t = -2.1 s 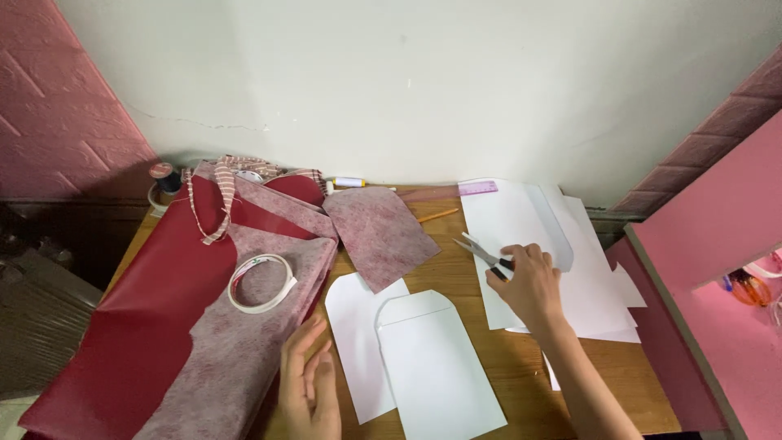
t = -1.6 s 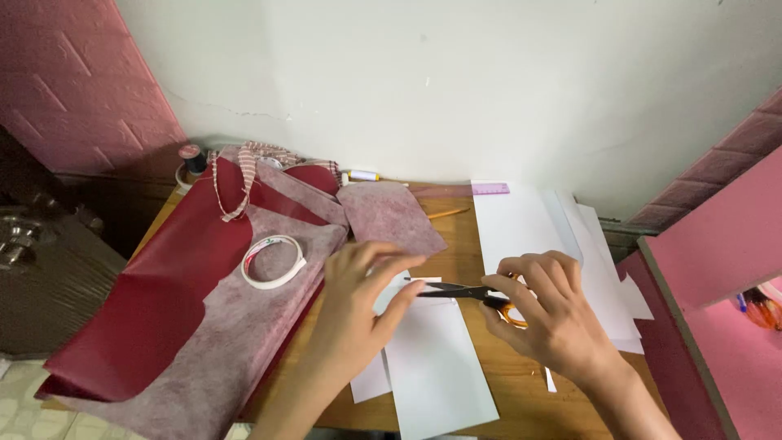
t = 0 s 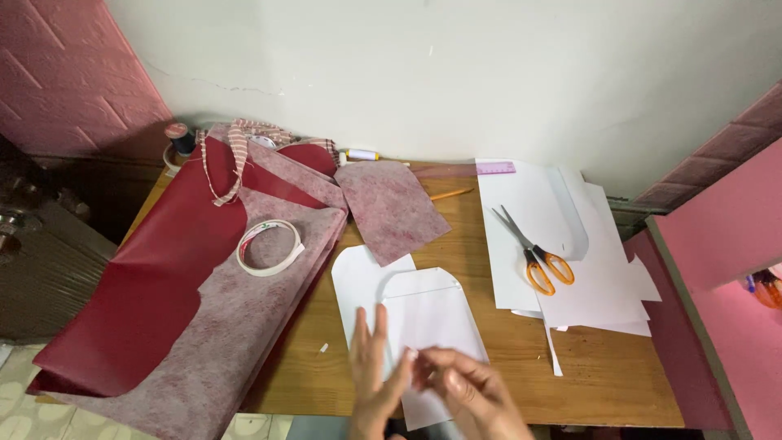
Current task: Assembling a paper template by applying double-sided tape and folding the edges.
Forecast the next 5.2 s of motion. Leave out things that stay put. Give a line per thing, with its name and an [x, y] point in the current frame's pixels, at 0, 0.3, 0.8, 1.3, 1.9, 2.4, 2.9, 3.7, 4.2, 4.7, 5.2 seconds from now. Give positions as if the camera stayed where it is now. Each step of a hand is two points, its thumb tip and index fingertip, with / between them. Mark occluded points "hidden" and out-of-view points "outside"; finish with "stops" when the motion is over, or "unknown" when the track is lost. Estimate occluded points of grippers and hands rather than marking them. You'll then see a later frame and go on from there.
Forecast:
white paper template with a fold line: [433, 336] [433, 336] [433, 336] [433, 336] [443, 340] [452, 328] [462, 280] [426, 292] [438, 286] stops
narrow white tape strip: [412, 354] [429, 358] [456, 364] [477, 342] [460, 341] [464, 259] [471, 129] [447, 196] [439, 221] [437, 227] [436, 228]
left hand: [406, 361]/[388, 321] [445, 393]/[443, 377] [421, 404]/[422, 355] [379, 306]/[380, 298] [399, 283]/[398, 309] [410, 272]/[417, 281] [467, 214]/[466, 238] [436, 241]/[437, 249] [422, 240]/[429, 233] [428, 240]/[438, 233] [430, 243]/[441, 235]
right hand: [451, 371]/[426, 352] [452, 386]/[440, 400] [480, 374]/[474, 374] [497, 346]/[483, 346] [492, 351]/[472, 351] [498, 323]/[490, 320] [495, 180]/[500, 142] [445, 223]/[448, 206] [459, 218]/[456, 221] [452, 222]/[448, 225] [450, 224]/[445, 227]

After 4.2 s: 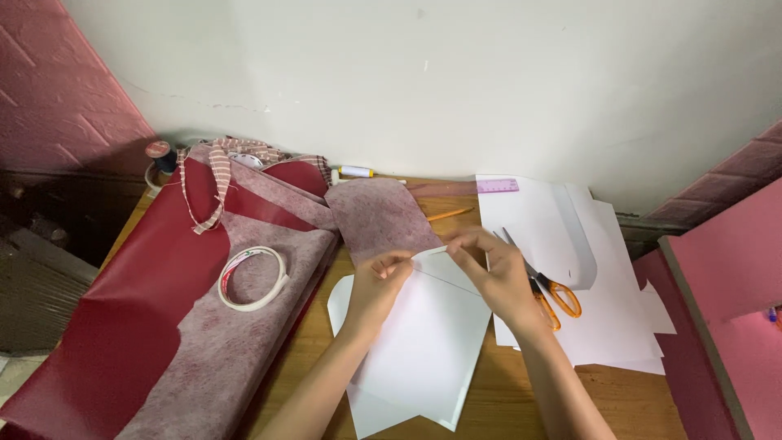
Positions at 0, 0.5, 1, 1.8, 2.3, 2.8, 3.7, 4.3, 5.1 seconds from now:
white paper template with a fold line: [425, 336] [428, 340] [429, 342] [429, 343] [429, 341] [432, 336] [443, 337] [439, 326] [430, 318]
left hand: [412, 271]/[421, 264] [419, 273]/[430, 265] [422, 275]/[433, 267] [424, 267]/[427, 263] [425, 269]/[427, 264] [422, 264]/[426, 259] [421, 264]/[424, 261] [411, 255]/[417, 255] [399, 247]/[406, 256]
right hand: [451, 251]/[448, 254] [444, 256]/[440, 258] [442, 257]/[437, 261] [439, 257]/[437, 257] [440, 260]/[443, 267] [437, 261]/[441, 263] [431, 262]/[437, 265] [447, 245]/[452, 242] [455, 243]/[449, 250]

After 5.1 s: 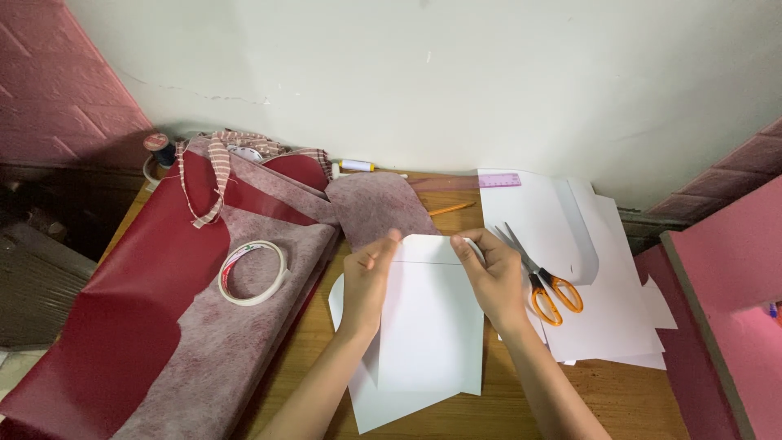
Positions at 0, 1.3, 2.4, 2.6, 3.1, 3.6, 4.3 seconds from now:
white paper template with a fold line: [431, 314] [426, 306] [432, 312] [462, 261] [505, 242] [487, 281] [416, 372]
left hand: [401, 242]/[407, 251] [389, 232]/[395, 252] [412, 243]/[412, 255] [408, 247]/[413, 264] [426, 260]/[429, 274] [344, 297]/[339, 292] [267, 303]/[260, 289]
right hand: [457, 239]/[451, 245] [469, 234]/[458, 245] [464, 238]/[458, 243] [534, 214]/[523, 215] [588, 208]/[570, 221] [532, 211]/[519, 223] [424, 267]/[420, 265]

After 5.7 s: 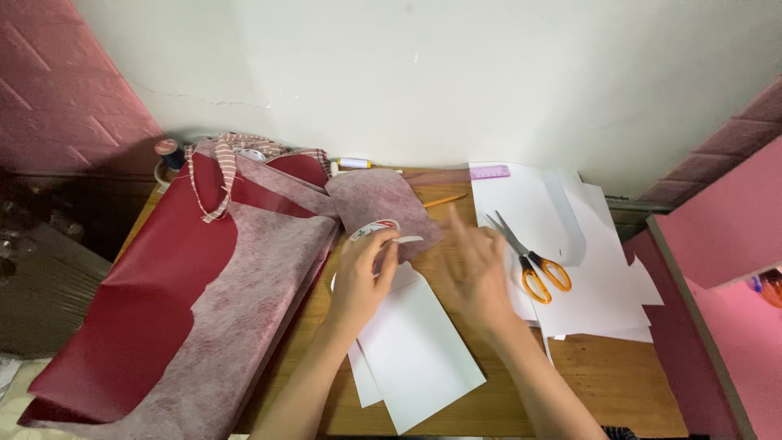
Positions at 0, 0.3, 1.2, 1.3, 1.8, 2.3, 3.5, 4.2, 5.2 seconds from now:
orange-handled scissors: [527, 255] [526, 258] [411, 269] [405, 266] [408, 268] [410, 268] [414, 264] [407, 264] [395, 280]
roll of double-sided tape: [373, 240] [376, 242] [355, 237] [358, 237] [361, 243] [361, 242] [266, 236] stops
small white tape piece: hidden hidden hidden hidden hidden hidden [373, 252] [345, 229] [363, 229]
left hand: [395, 246]/[399, 234] [385, 243]/[388, 233] [362, 234]/[365, 223] [366, 234]/[368, 223] [371, 237]/[375, 227] [372, 237]/[377, 228] [367, 246]/[367, 241] [340, 235]/[340, 232] [356, 234]/[355, 231]
right hand: [438, 242]/[439, 228] [539, 276]/[553, 266] [404, 286]/[426, 291] [399, 287]/[422, 294] [402, 289]/[421, 295] [406, 293]/[431, 299] [440, 271]/[437, 253] [420, 286]/[430, 269] [391, 305]/[410, 307]

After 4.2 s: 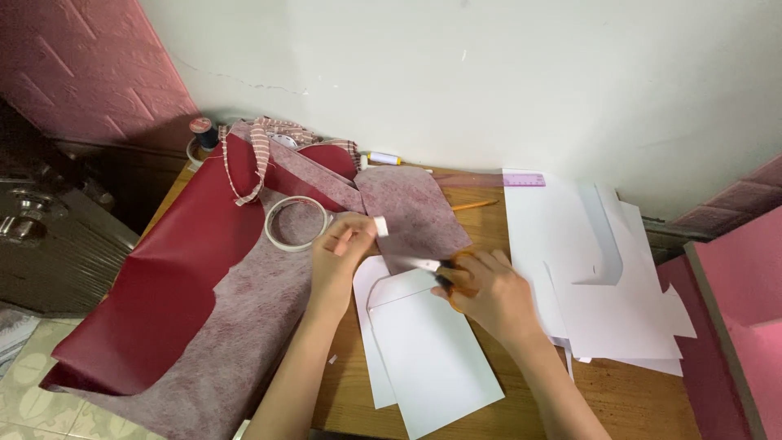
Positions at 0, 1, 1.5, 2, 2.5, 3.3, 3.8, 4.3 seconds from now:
orange-handled scissors: [442, 269] [430, 284] [473, 248] [538, 235] stops
white paper template with a fold line: [431, 352] [431, 352] [431, 352] [431, 352] [431, 352] [435, 342] [403, 256] [451, 354]
small white tape piece: [381, 226] [397, 227] [378, 216] [418, 251] [437, 289] [610, 333] hidden hidden
left hand: [375, 231]/[376, 229] [389, 231]/[389, 229] [369, 225]/[375, 217] [384, 236]/[415, 242] [425, 270]/[438, 286] [424, 301]/[410, 269] [372, 313]/[362, 283] [404, 372]/[376, 321]
right hand: [449, 291]/[461, 275] [418, 308]/[436, 311] [454, 270]/[472, 263] [541, 257]/[561, 246] [454, 297]/[456, 290] [624, 361]/[612, 343] [552, 339]/[565, 303] [474, 305]/[480, 268]

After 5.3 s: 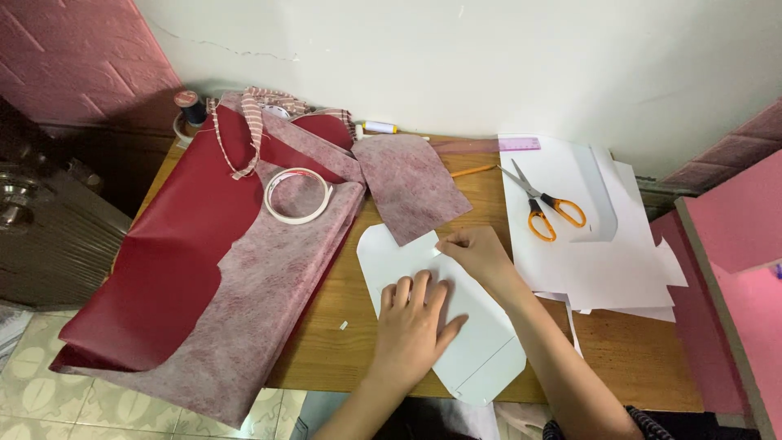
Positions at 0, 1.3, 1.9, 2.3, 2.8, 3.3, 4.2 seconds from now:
left hand: [466, 317]/[444, 286] [463, 317]/[443, 282] [464, 319]/[444, 280] [465, 322]/[448, 277] [394, 306]/[376, 274] [402, 294]/[381, 294] [451, 283]/[454, 284]
right hand: [438, 245]/[457, 261] [435, 248]/[436, 255] [441, 249]/[447, 235] [451, 250]/[446, 244] [500, 308]/[493, 292] [467, 347]/[493, 301] [486, 259]/[479, 263]

